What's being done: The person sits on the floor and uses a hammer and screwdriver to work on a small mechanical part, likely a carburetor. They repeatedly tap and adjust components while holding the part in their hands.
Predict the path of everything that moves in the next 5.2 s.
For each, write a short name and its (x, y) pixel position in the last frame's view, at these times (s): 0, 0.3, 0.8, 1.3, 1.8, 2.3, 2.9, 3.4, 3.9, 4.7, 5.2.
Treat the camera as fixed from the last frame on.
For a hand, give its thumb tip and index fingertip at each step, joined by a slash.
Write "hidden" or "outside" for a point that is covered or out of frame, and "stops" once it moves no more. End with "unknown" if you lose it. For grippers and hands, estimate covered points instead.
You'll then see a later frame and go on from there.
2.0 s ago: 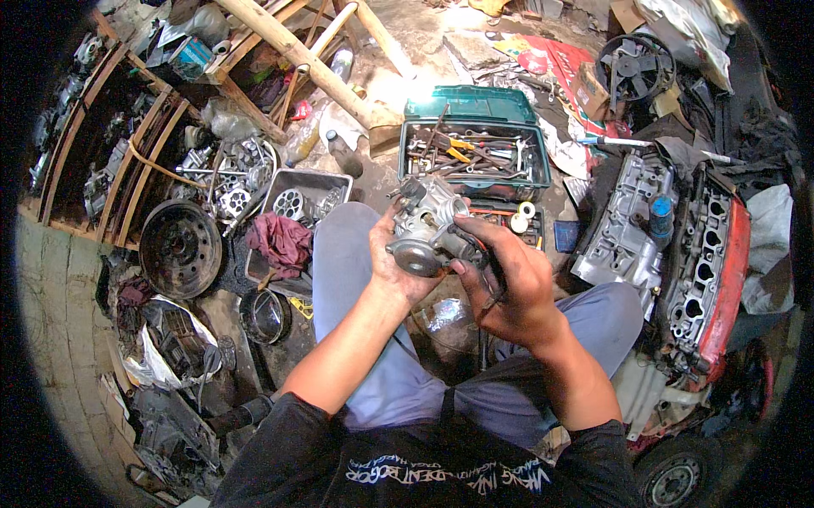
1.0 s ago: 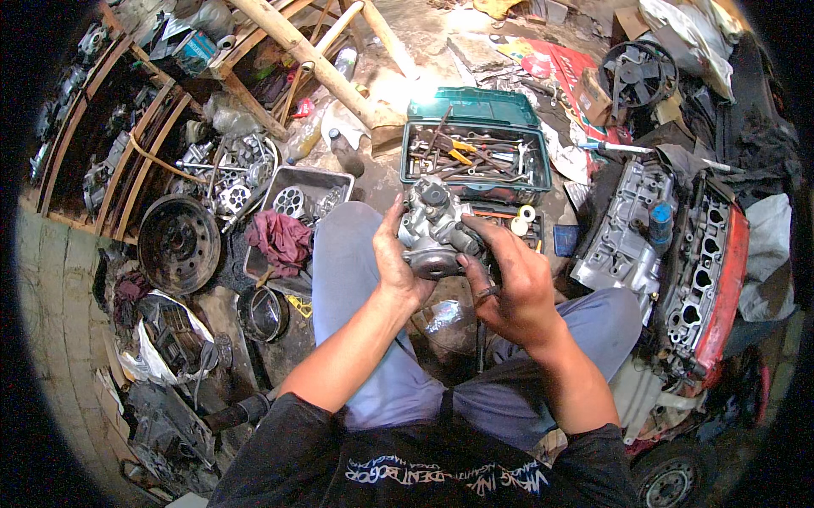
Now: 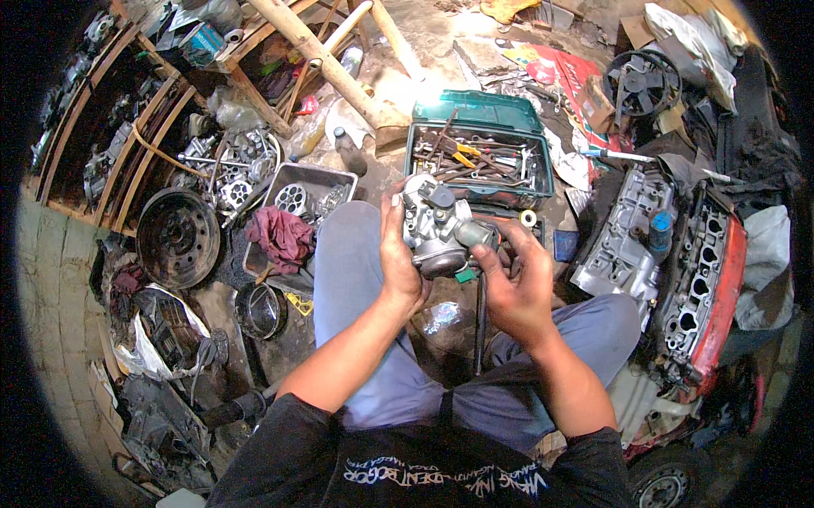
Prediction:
left hand: (395, 199)/(414, 181) (396, 200)/(408, 180) (392, 199)/(404, 178) (397, 200)/(406, 179) (396, 199)/(404, 179) (396, 199)/(407, 179) (394, 195)/(423, 183) (399, 196)/(439, 187) (402, 193)/(440, 186) (407, 194)/(429, 187) (394, 196)/(405, 177)
right hand: (477, 248)/(487, 220) (480, 234)/(481, 230) (478, 239)/(483, 232) (474, 244)/(483, 226) (468, 243)/(489, 216) (472, 240)/(487, 221) (480, 248)/(483, 215) (472, 250)/(473, 210) (477, 241)/(481, 214) stops

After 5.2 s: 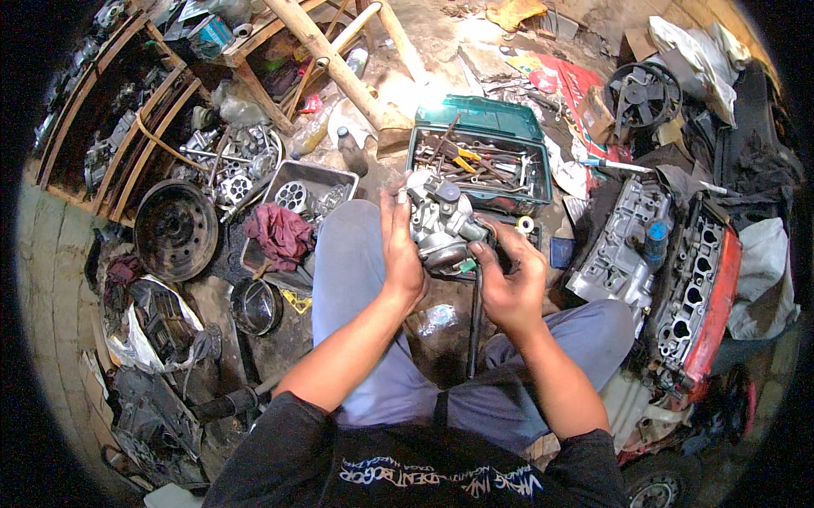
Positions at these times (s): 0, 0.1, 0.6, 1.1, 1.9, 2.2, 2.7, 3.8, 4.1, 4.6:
silver carburetor: (439, 222) (436, 220) (432, 222) (435, 220) (452, 217) (453, 219) (391, 197) (403, 244) (400, 253) (406, 259)
auto choke with wire and green connector: (476, 232) (475, 235) (477, 246) (481, 241) (497, 248) (493, 248) (506, 255) (462, 307) (447, 309) hidden
left hand: (399, 196)/(410, 177) (392, 198)/(399, 172) (393, 208)/(401, 173) (402, 201)/(404, 168) (420, 189)/(409, 156) (423, 183)/(410, 155) (349, 169)/(374, 156) (367, 216)/(411, 207) (361, 220)/(404, 212) (370, 216)/(415, 221)
right hand: (477, 248)/(482, 215) (476, 252)/(480, 216) (480, 261)/(481, 225) (478, 252)/(482, 219) (483, 253)/(495, 229) (483, 250)/(495, 237) (494, 266)/(498, 259) (456, 304)/(467, 309) (450, 301)/(461, 304) (454, 304)/(462, 302)

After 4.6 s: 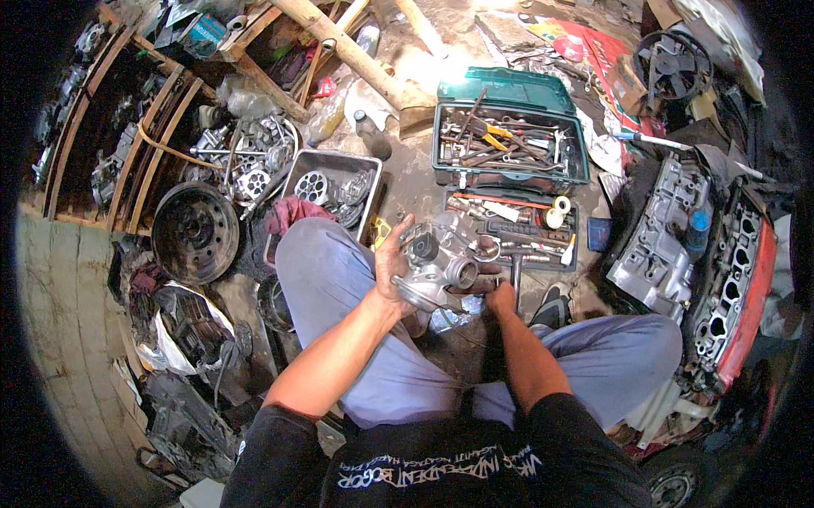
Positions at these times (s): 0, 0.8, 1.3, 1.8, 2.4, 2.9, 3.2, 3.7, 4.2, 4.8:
silver carburetor: (439, 260) (460, 280) (460, 294) (453, 291) (446, 304) (445, 267) stops
screwdriver with amber and black handle: hidden hidden hidden (481, 299) (515, 244) (563, 279) (541, 280) (538, 273) (549, 273) (572, 270)
left hand: (396, 214)/(447, 218) (434, 230)/(489, 238) (435, 232)/(502, 252) (422, 235)/(483, 244) (412, 249)/(485, 251) (409, 228)/(462, 207) (418, 223)/(452, 200) (412, 223)/(443, 196) (412, 228)/(446, 200) (411, 228)/(450, 201)
right hand: (488, 290)/(496, 286) (486, 303)/(487, 296) (475, 300)/(479, 299) (479, 312)/(480, 304) (523, 229)/(520, 227) (537, 254)/(537, 260) (490, 290)/(498, 265) (500, 276)/(505, 250) (555, 244)/(542, 248) (613, 226)/(574, 224)

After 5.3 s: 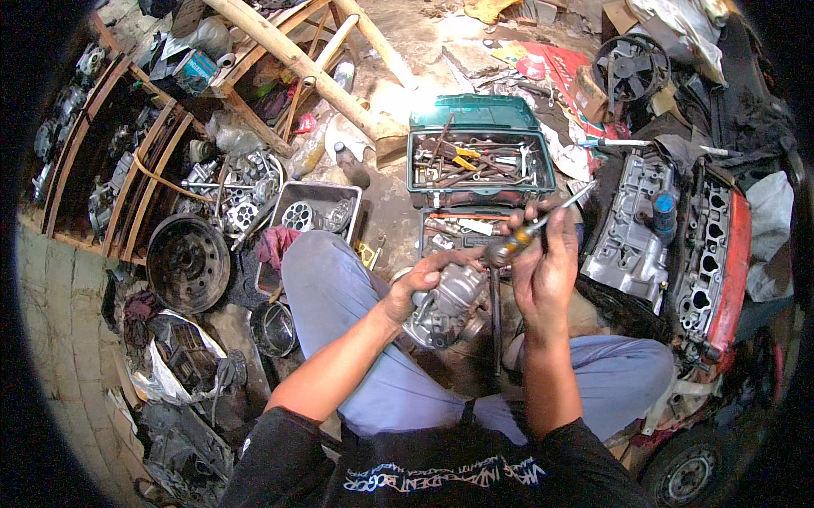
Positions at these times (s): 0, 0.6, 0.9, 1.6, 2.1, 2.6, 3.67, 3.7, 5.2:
silver carburetor: (445, 302) (438, 292) (440, 294) (447, 312) (448, 292) (419, 249) (452, 252) (451, 249) (431, 245)
screwdriver with amber and black handle: (532, 229) (467, 235) (493, 240) (498, 264) (488, 231) (572, 234) (490, 283) (493, 282) (499, 280)
left hand: (429, 274)/(476, 266) (416, 261)/(456, 245) (414, 266)/(453, 244) (448, 300)/(475, 277) (427, 259)/(465, 246) (382, 224)/(413, 205) (443, 228)/(444, 209) (438, 227)/(440, 207) (437, 226)/(411, 204)
right hand: (560, 211)/(542, 203) (562, 208)/(559, 190) (541, 251)/(543, 239) (518, 261)/(518, 249) (485, 233)/(480, 219) (562, 215)/(551, 210) (471, 284)/(477, 256) (475, 284)/(483, 253) (499, 289)/(498, 267)

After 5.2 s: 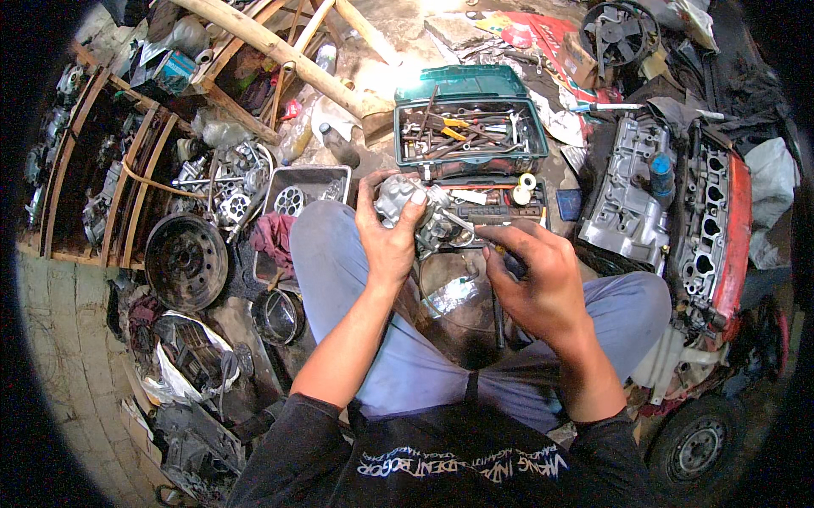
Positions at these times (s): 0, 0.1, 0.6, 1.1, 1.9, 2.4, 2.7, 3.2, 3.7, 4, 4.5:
screwdriver with amber and black handle: (491, 245) (492, 245) (479, 233) (484, 232) (487, 229) (490, 230) (485, 231) (488, 227) (511, 221) (527, 207) (525, 227)
left hand: (424, 194)/(397, 174) (429, 196)/(400, 174) (431, 194)/(404, 179) (431, 194)/(410, 183) (425, 190)/(403, 181) (423, 190)/(403, 180) (426, 192)/(405, 182) (425, 189)/(404, 179) (414, 187)/(415, 186) (400, 181)/(427, 186) (401, 180)/(428, 187)
right hand: (492, 255)/(489, 231) (491, 254)/(490, 231) (491, 261)/(483, 235) (501, 257)/(489, 227) (505, 254)/(491, 221) (503, 251)/(492, 214) (507, 260)/(489, 224) (513, 253)/(488, 218) (528, 237)/(516, 215) (538, 218)/(516, 188) (531, 212)/(507, 204)

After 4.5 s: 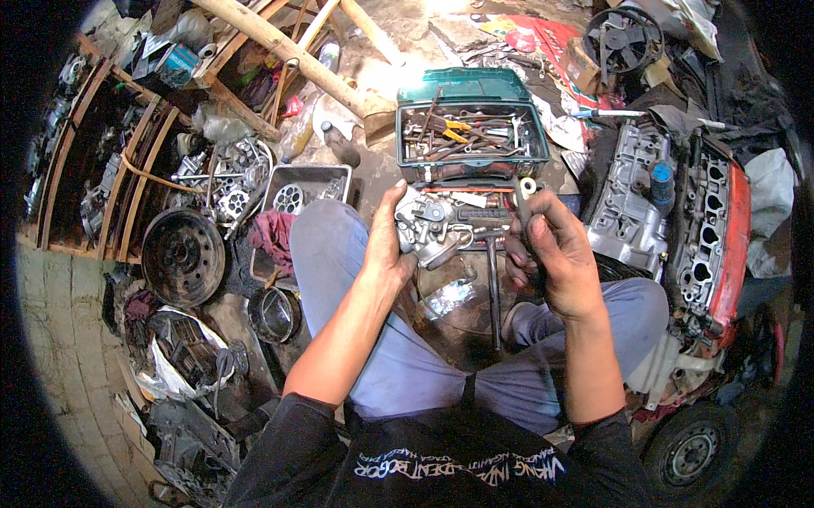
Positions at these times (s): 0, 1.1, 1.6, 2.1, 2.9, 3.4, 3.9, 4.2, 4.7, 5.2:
silver carburetor: (429, 226) (432, 138) (443, 163) (456, 158) (456, 142) (453, 144) (454, 142) (449, 138) (437, 122) (428, 111)
screwdriver with amber and black handle: (527, 232) (562, 192) (525, 218) (526, 195) hidden hidden hidden hidden hidden hidden
left hand: (401, 181)/(428, 190) (418, 99)/(433, 109) (432, 131)/(438, 137) (442, 126)/(453, 135) (437, 111)/(449, 119) (435, 113)/(447, 121) (433, 110)/(447, 117) (428, 107)/(441, 113) (417, 93)/(429, 97) (400, 84)/(414, 86)
right hand: (533, 217)/(509, 209) (565, 186)/(569, 181) (521, 223)/(526, 211) (525, 189)/(531, 184) (527, 145)/(527, 149) (527, 144)/(527, 149) (523, 149)/(529, 143) (522, 151)/(529, 145) (519, 152)/(534, 141) (532, 123)/(540, 123)

